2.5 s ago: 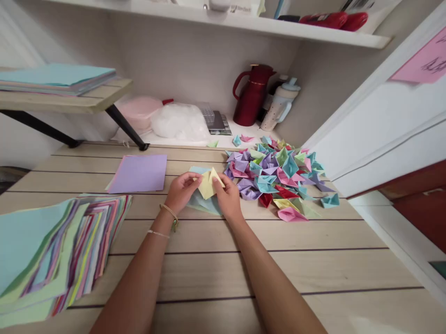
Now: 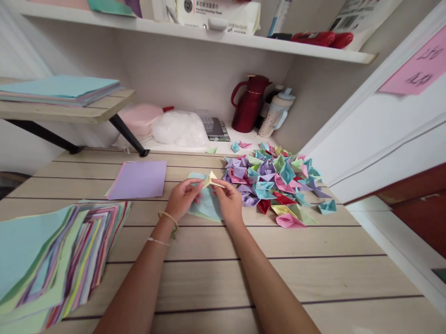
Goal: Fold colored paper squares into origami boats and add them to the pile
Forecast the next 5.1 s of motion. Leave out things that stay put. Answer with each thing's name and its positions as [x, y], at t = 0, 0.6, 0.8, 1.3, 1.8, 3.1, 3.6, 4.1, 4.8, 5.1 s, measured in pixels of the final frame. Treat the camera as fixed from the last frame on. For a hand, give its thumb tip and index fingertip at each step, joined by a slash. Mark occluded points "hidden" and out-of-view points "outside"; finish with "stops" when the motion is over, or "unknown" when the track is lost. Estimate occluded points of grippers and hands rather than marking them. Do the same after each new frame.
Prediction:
yellow origami paper boat: [210, 179] [207, 184] [207, 185] [204, 185] [208, 188] [205, 186] [204, 182] [207, 190] [203, 185] [206, 183]
left hand: [204, 186]/[204, 183] [204, 188]/[202, 179] [204, 186]/[202, 179] [204, 187]/[204, 186] [208, 192]/[213, 182] [202, 183]/[201, 183] [203, 184]/[200, 178] [204, 187]/[203, 186] [200, 181]/[201, 184] [205, 187]/[201, 179]
right hand: [215, 186]/[212, 182] [206, 190]/[209, 179] [207, 188]/[207, 182] [210, 189]/[206, 186] [212, 192]/[208, 181] [214, 184]/[208, 184] [209, 189]/[208, 185] [215, 187]/[212, 185] [209, 187]/[204, 186] [211, 186]/[213, 178]

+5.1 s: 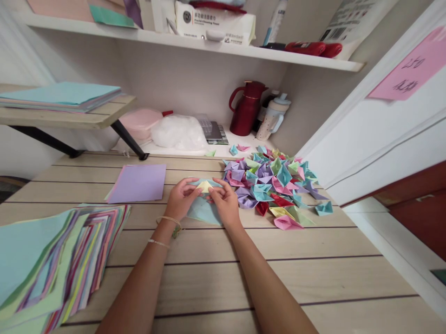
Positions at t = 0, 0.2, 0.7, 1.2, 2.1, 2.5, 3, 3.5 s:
yellow origami paper boat: [205, 186] [205, 187] [204, 190] [208, 191] [201, 196] [202, 197] [197, 195] [198, 192]
left hand: [204, 190]/[200, 182] [202, 188]/[202, 186] [205, 191]/[206, 188] [206, 192]/[206, 187] [203, 191]/[205, 194] [203, 192]/[203, 197] [199, 185]/[197, 188] [205, 191]/[202, 185]
right hand: [210, 189]/[211, 181] [208, 191]/[209, 183] [210, 192]/[204, 186] [213, 190]/[209, 188] [206, 195]/[206, 194] [206, 197]/[205, 199] [204, 200]/[204, 201] [205, 195]/[204, 197]

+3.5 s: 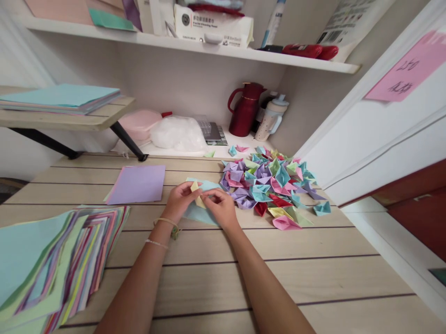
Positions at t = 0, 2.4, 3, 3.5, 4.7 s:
yellow origami paper boat: [197, 193] [233, 187] stops
purple paper square: [138, 185] [119, 187] [123, 182] [123, 189] [169, 160]
left hand: [204, 192]/[201, 186] [200, 194]/[200, 193] [206, 189]/[207, 185] [205, 198]/[205, 195] [175, 177]/[189, 174]
right hand: [204, 196]/[204, 198] [132, 204]/[134, 203] [138, 190]/[145, 193] [140, 210]/[140, 195] [191, 167]/[194, 165]

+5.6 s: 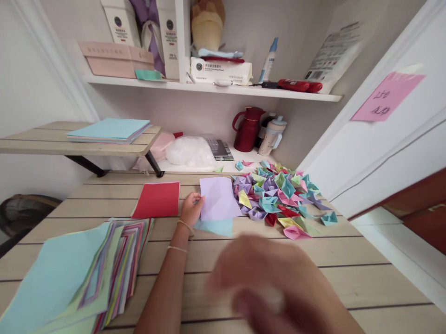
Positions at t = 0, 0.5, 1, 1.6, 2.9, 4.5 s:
purple paper square: [218, 199] [218, 196] [219, 197] [210, 196] [213, 205] [211, 207]
left hand: [206, 197]/[202, 199] [208, 197]/[203, 198] [208, 196]/[203, 198] [203, 194]/[198, 194] [195, 195]/[193, 189] [202, 200]/[199, 197]

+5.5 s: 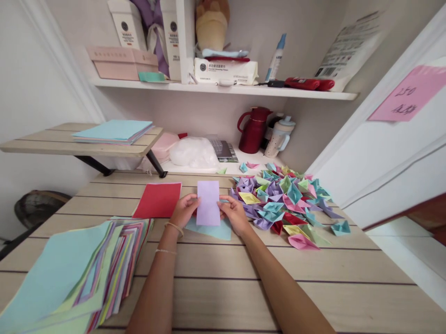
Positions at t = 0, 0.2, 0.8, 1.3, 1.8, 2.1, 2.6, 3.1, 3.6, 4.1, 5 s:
purple paper square: [208, 202] [213, 210] [203, 197] [207, 198] [213, 193] [215, 194] [216, 195] [219, 190] [210, 196] [207, 202] [215, 208]
left hand: [203, 200]/[201, 201] [203, 202]/[202, 201] [199, 200]/[198, 197] [203, 203]/[202, 199] [206, 203]/[207, 201] [210, 206]/[208, 199] [210, 203]/[205, 195] [205, 197]/[206, 198] [197, 196]/[204, 197] [209, 211]/[205, 202] [209, 216]/[205, 211]
right hand: [217, 203]/[217, 201] [220, 203]/[220, 202] [214, 215]/[210, 205] [215, 212]/[212, 207] [215, 206]/[218, 203] [214, 207]/[214, 205] [217, 202]/[227, 187] [220, 202]/[220, 201] [215, 203]/[216, 204] [212, 210]/[210, 204] [219, 220]/[218, 210]

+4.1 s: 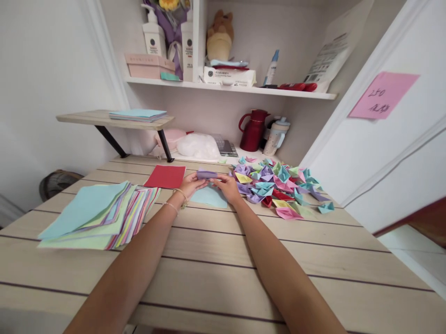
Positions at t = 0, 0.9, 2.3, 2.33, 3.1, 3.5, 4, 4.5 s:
purple paper square: [207, 174] [213, 179] [209, 186] stops
left hand: [208, 182]/[205, 176] [207, 184]/[205, 183] [209, 193]/[207, 188] [210, 193]/[208, 189] [209, 189]/[208, 189] stops
right hand: [211, 180]/[210, 178] [216, 188]/[216, 183] [214, 181]/[211, 179] stops

